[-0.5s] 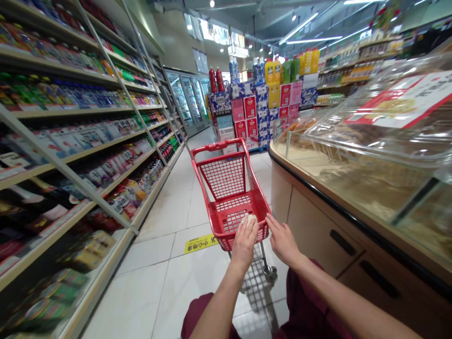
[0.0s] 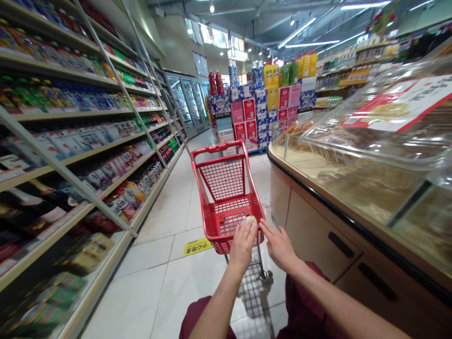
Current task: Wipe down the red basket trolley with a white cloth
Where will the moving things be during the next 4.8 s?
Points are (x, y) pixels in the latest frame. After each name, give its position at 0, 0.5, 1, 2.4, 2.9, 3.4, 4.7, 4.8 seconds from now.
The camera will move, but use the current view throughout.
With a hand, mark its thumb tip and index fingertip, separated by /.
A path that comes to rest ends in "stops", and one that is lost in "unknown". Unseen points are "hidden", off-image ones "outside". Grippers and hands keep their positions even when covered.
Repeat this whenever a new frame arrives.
red basket trolley: (227, 201) (228, 200) (229, 199) (230, 196) (231, 195) stops
white cloth: (251, 224) (245, 226) (238, 230) (247, 221) (271, 210) (259, 218) (247, 223) (266, 213)
left hand: (247, 238)/(255, 226) (243, 241)/(251, 228) (241, 244)/(238, 224) (227, 246)/(232, 228) (235, 244)/(237, 226) (234, 250)/(235, 228) (239, 253)/(242, 228) (239, 253)/(241, 228)
right hand: (274, 241)/(258, 224) (277, 241)/(260, 224) (244, 246)/(238, 226) (258, 231)/(249, 226) (276, 225)/(265, 217) (269, 231)/(257, 222) (261, 232)/(250, 225) (271, 225)/(262, 217)

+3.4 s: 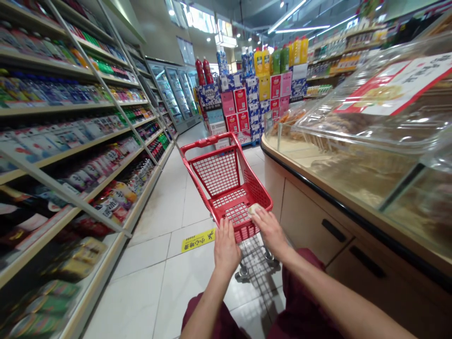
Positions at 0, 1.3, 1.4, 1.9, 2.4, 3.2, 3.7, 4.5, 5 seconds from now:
white cloth: (254, 211) (243, 217) (261, 205) (264, 204) (244, 216) (245, 215) (262, 206) (265, 204) (253, 205)
left hand: (231, 245)/(230, 222) (235, 247)/(237, 222) (235, 247)/(236, 223) (236, 246)/(236, 222) (238, 246)/(237, 222) (237, 247)/(237, 223) (239, 247)/(239, 223) (238, 249)/(238, 225) (234, 222)/(235, 221)
right hand: (265, 223)/(252, 215) (257, 224)/(246, 218) (267, 217)/(257, 210) (269, 217)/(259, 208) (258, 224)/(248, 218) (259, 223)/(248, 217) (266, 219)/(257, 211) (269, 217)/(258, 208) (258, 210)/(251, 204)

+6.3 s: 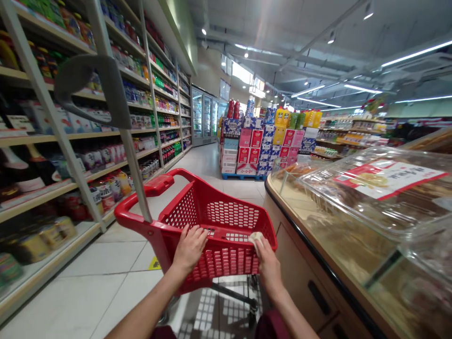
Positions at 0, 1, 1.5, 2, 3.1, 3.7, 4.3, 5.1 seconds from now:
white cloth: (256, 239) (251, 232) (258, 246) (257, 237) (252, 234) (276, 237) (254, 235) (252, 233)
left hand: (204, 235)/(208, 231) (204, 248)/(212, 235) (210, 248)/(217, 235) (217, 249)/(219, 234) (218, 253)/(221, 233) stops
right hand: (262, 254)/(253, 237) (256, 246)/(249, 234) (260, 244)/(252, 239) (256, 247)/(252, 237) (262, 252)/(250, 234) (278, 246)/(270, 234) (263, 247)/(255, 238) (263, 244)/(256, 234)

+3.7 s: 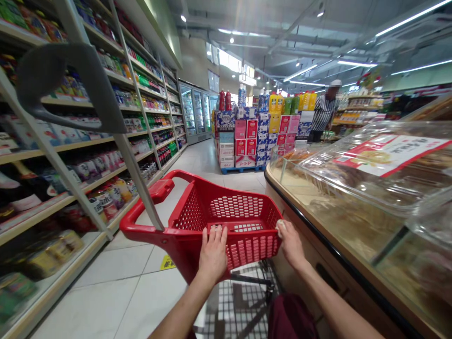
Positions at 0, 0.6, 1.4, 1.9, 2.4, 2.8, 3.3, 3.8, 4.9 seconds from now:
red basket trolley: (211, 224) (210, 225) (211, 224) (211, 225) (212, 225) (211, 225) (213, 226) (215, 227) (218, 232)
white cloth: (280, 227) (258, 227) (256, 225) (278, 225) (267, 223) (261, 224) (241, 227) (257, 219) (271, 230)
left hand: (226, 249)/(225, 228) (225, 251)/(225, 228) (226, 252)/(226, 229) (227, 253)/(226, 230) (227, 252)/(226, 229) (226, 252)/(226, 230) (227, 252)/(227, 230) (231, 257)/(230, 232) (240, 259)/(239, 234)
right hand: (283, 235)/(274, 224) (268, 238)/(260, 230) (268, 235)/(260, 226) (272, 234)/(265, 224) (270, 232)/(262, 224) (267, 234)/(259, 225) (257, 234)/(248, 226) (262, 231)/(254, 220) (279, 241)/(269, 227)

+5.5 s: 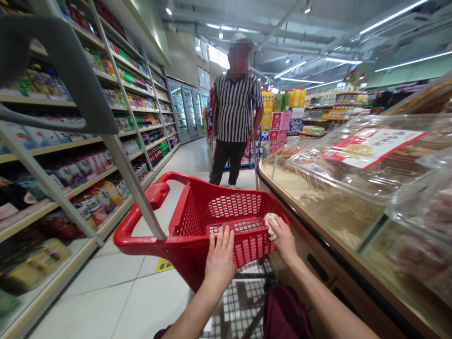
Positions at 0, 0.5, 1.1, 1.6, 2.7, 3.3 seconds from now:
white cloth: (270, 223) (259, 225) (266, 226) (281, 221) (274, 223) (273, 220)
right hand: (273, 234)/(264, 222) (275, 236)/(264, 223) (278, 235)/(267, 222) (283, 234)/(274, 221) (277, 234)/(268, 222) (278, 232)/(270, 218)

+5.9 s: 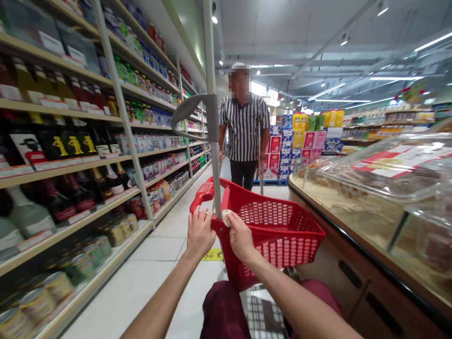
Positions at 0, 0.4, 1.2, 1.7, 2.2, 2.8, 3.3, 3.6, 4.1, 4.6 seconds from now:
red basket trolley: (258, 231) (259, 232) (257, 230) (251, 221) (247, 219) (250, 233) (250, 235) (247, 233) (249, 235) (250, 233)
white cloth: (227, 217) (248, 219) (236, 222) (260, 222) (262, 222) (296, 239) (325, 245) (320, 245) (328, 255) (309, 258)
left hand: (209, 228)/(213, 214) (212, 230)/(215, 217) (214, 227)/(214, 212) (239, 230)/(239, 218) (237, 230)/(239, 222) (249, 244)/(251, 234) (253, 248)/(254, 238) stops
right hand: (237, 231)/(228, 215) (257, 227)/(246, 214) (246, 233)/(236, 226) (264, 233)/(257, 225) (268, 234)/(259, 225) (309, 255)/(295, 242) (335, 261)/(323, 247) (328, 262)/(316, 246) (340, 273)/(328, 255) (325, 281)/(312, 263)

